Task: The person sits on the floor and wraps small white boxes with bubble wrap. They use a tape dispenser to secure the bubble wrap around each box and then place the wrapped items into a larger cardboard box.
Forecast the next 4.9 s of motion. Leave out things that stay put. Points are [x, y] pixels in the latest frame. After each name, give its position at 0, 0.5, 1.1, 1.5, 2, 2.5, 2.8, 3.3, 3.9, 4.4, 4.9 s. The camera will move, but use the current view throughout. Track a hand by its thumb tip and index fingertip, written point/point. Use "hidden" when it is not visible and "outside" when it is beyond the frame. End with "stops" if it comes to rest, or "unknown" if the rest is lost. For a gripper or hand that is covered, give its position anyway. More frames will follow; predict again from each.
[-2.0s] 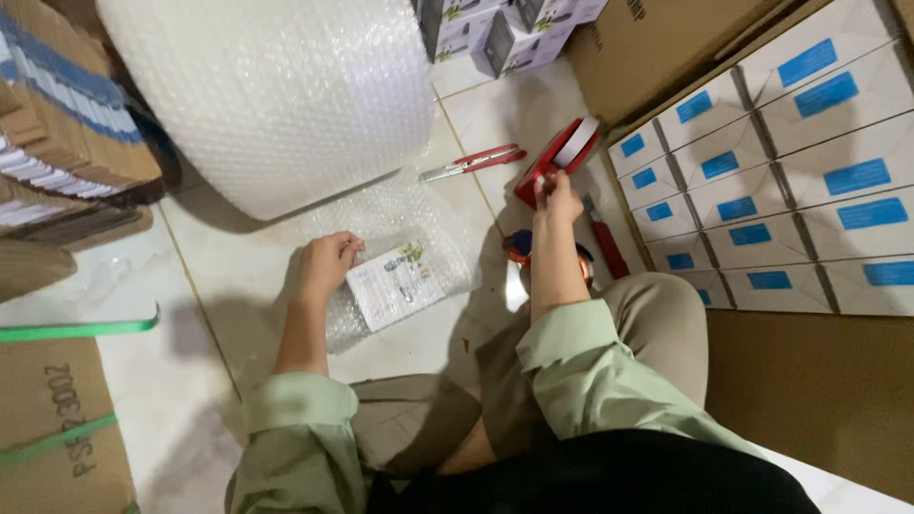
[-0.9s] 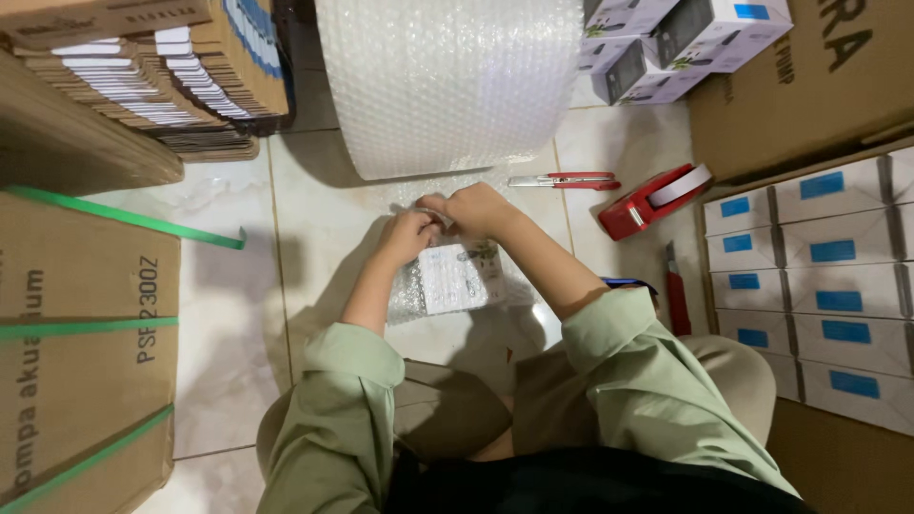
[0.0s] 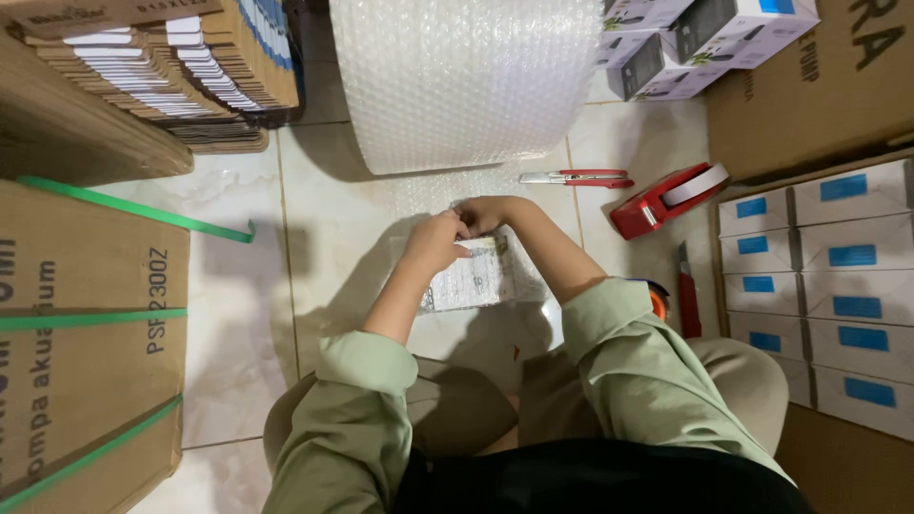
small white box in bubble wrap: [468, 273] [467, 277] [467, 277] [468, 275] [485, 315] [488, 325] [485, 318] [479, 281] [473, 290] [477, 326] [469, 277]
large bubble wrap roll: [464, 76] [464, 76] [464, 76] [464, 76] [481, 129] [503, 140] [487, 144] stops
left hand: [469, 254]/[467, 239] [467, 250]/[461, 245] [457, 245]/[459, 248] [451, 236]/[453, 233] [450, 282]/[452, 277] [466, 306]/[453, 298] [461, 302]/[456, 287] [468, 217]/[455, 221] [453, 250]/[457, 252] [457, 280]/[456, 282] [438, 234]/[448, 228]
right hand: [461, 248]/[453, 233] [476, 208]/[477, 203] [456, 336]/[451, 244] [485, 309]/[455, 240] [493, 336]/[462, 282] [483, 344]/[468, 295] [472, 347]/[469, 318] [446, 276]/[460, 250] [442, 271]/[451, 248] [446, 379]/[458, 305] [425, 280]/[440, 252]

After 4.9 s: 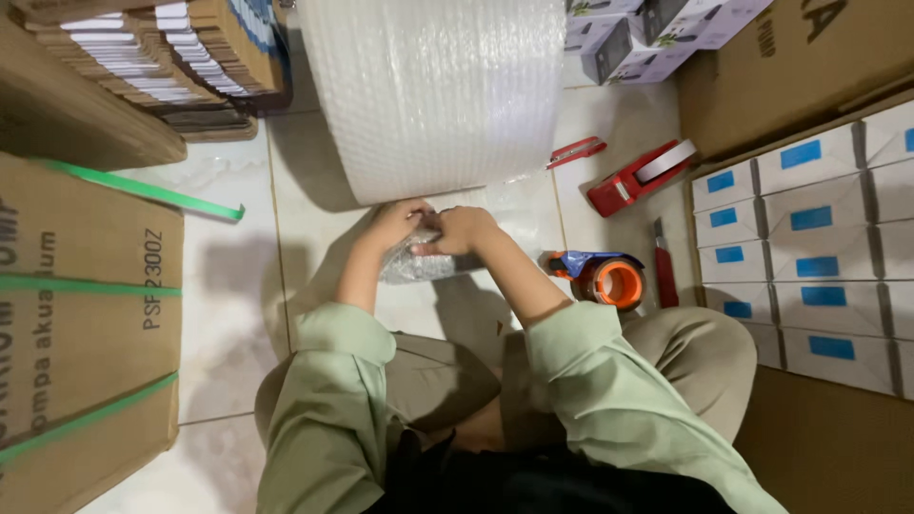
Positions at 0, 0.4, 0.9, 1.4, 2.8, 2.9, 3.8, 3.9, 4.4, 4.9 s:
small white box in bubble wrap: [450, 250] [446, 235] [438, 246] [448, 274] [457, 269] [457, 269] [450, 270] [450, 270] [450, 270] [464, 293]
large bubble wrap roll: [433, 93] [433, 93] [433, 93] [433, 99] [431, 64] stops
red utility knife with silver blade: [573, 153] [573, 153] [573, 153] [573, 153] [558, 157] [560, 163] [469, 196] [515, 186] [517, 171] [517, 171]
left hand: [422, 216]/[432, 210] [414, 211]/[419, 221] [424, 218]/[414, 220] [433, 224]/[438, 223] [433, 238]/[434, 246] [433, 238]/[434, 245] [442, 235]/[387, 203] [442, 236]/[386, 203] [447, 235]/[393, 200] [435, 246]/[432, 221]
right hand: [408, 254]/[424, 230] [405, 221]/[427, 196] [450, 274]/[431, 220] [445, 276]/[442, 236] [550, 172]/[536, 156] [549, 171]/[540, 163] [446, 201]/[446, 206] [501, 192]/[489, 196] [501, 199]/[500, 198] [436, 278]/[446, 266]

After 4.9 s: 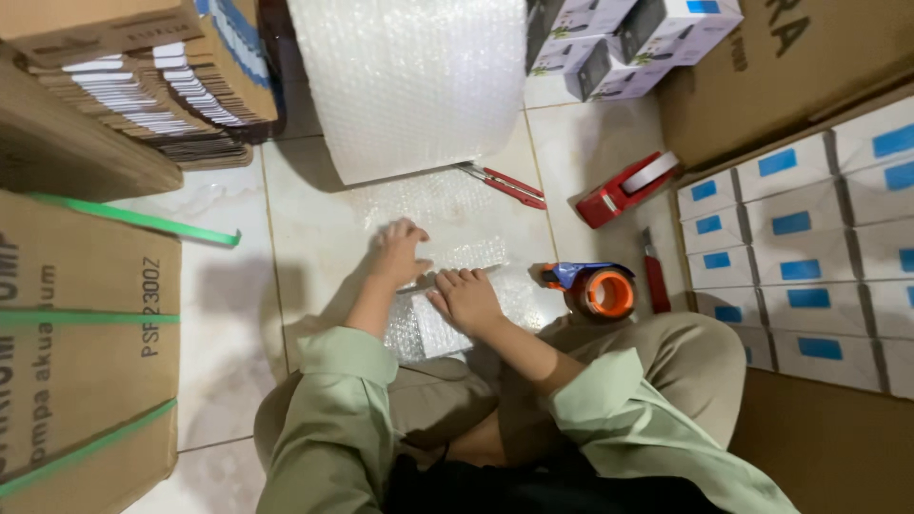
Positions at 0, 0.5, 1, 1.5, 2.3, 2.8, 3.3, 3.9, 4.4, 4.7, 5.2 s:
small white box in bubble wrap: [457, 311] [459, 315] [450, 288] [464, 282] [482, 281] [450, 288] [440, 284] [422, 298] [461, 317] [487, 331] [491, 319]
left hand: [429, 264]/[425, 240] [431, 269]/[440, 272] [438, 285]/[443, 277] [444, 285]/[458, 277] [448, 287]/[462, 280] [447, 289]/[448, 295] [450, 290]/[439, 278] [382, 311]/[324, 320] [463, 316]/[389, 278] [464, 322]/[416, 284] [476, 327]/[438, 290]
right hand: [430, 296]/[440, 284] [440, 295]/[442, 280] [451, 275]/[447, 262] [619, 209]/[627, 205] [565, 212]/[560, 210] [446, 271]/[456, 283] [453, 283]/[471, 284] [424, 307]/[399, 241] [470, 302]/[481, 248] [519, 313]/[533, 261] [487, 314]/[481, 313]

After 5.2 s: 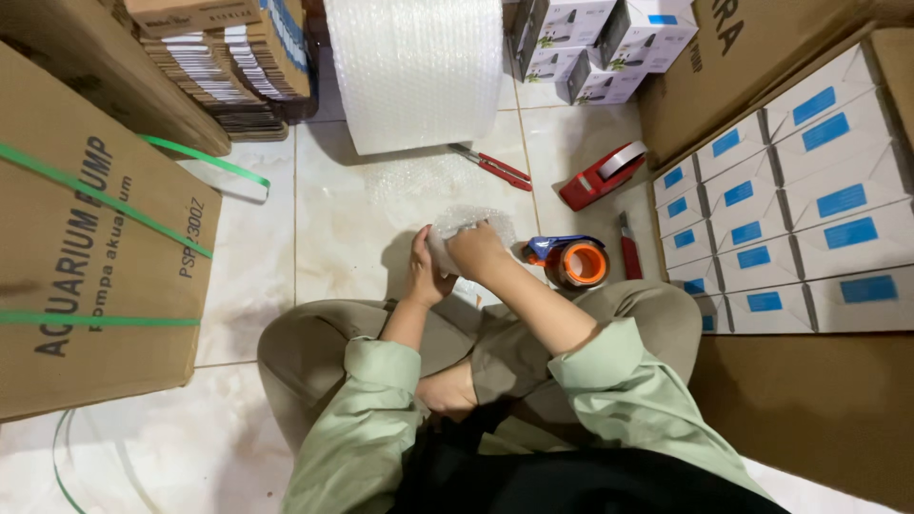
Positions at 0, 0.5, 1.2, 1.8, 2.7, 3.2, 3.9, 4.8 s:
left hand: [457, 271]/[424, 230] [455, 270]/[414, 229] [458, 261]/[450, 227] [453, 235]/[451, 218] [458, 250]/[470, 235] [461, 247]/[469, 244] [458, 244]/[468, 241] [458, 251]/[416, 222]
right hand: [464, 256]/[461, 256] [456, 253]/[434, 202] [461, 255]/[461, 222] [452, 226]/[460, 201] [487, 210]/[491, 218] [595, 173]/[591, 181] [496, 202]/[493, 202] [504, 252]/[506, 246]

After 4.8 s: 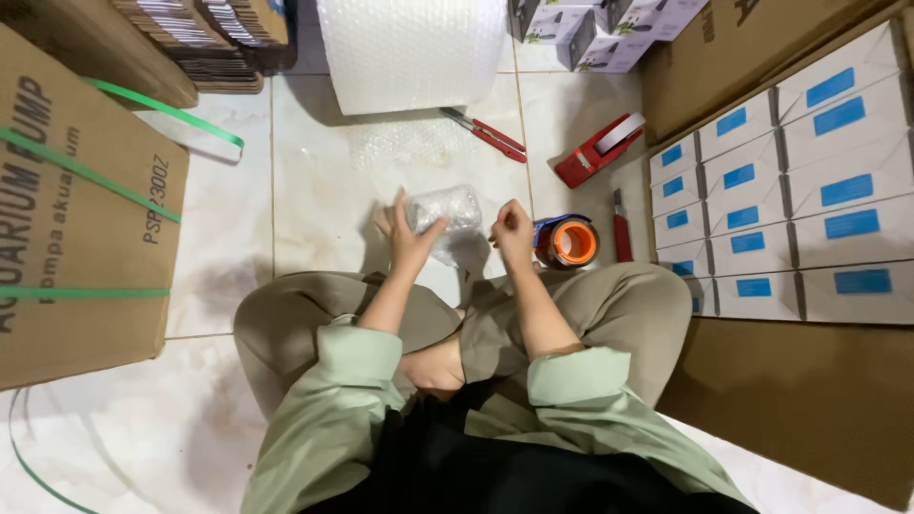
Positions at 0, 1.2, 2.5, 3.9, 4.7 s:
small white box in bubble wrap: [444, 217] [461, 236] [441, 209] [446, 217] [450, 216]
left hand: [449, 224]/[406, 191] [434, 266]/[434, 200] [437, 234]/[426, 197] [435, 214]/[440, 189] [445, 226]/[456, 223]
right hand: [497, 226]/[499, 220] [495, 216]/[481, 205] [453, 223]/[455, 185] [454, 211]/[458, 199] [584, 157]/[590, 161]

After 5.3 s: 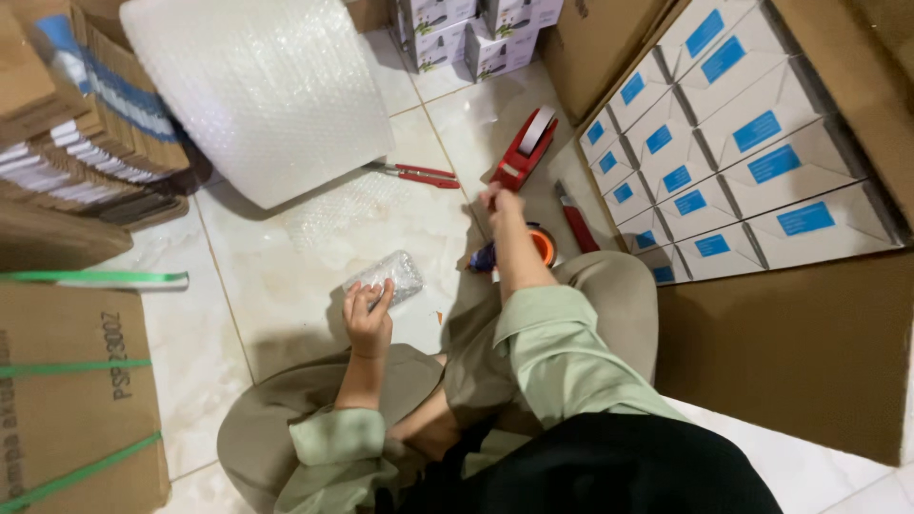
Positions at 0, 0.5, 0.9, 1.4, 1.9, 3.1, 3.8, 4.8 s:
small white box in bubble wrap: [384, 283] [376, 286] [378, 286] [359, 283] [385, 299] [314, 283] [320, 285] [352, 295]
blue and orange tape gun: [518, 248] [518, 248] [518, 248] [516, 261] [421, 276] [392, 293] [383, 300] [397, 305]
left hand: [385, 289]/[394, 285] [373, 292]/[383, 299] [380, 306]/[365, 291] [355, 287]/[339, 266] [377, 286]/[376, 266] [371, 306]/[374, 270] [367, 322]/[363, 269] [372, 322]/[361, 271]
right hand: [488, 190]/[492, 186] [369, 286]/[380, 293] [384, 297]/[400, 285] [524, 247]/[506, 227] [443, 294]/[412, 252] [408, 317]/[377, 285] [404, 330]/[369, 294] [425, 334]/[385, 292]

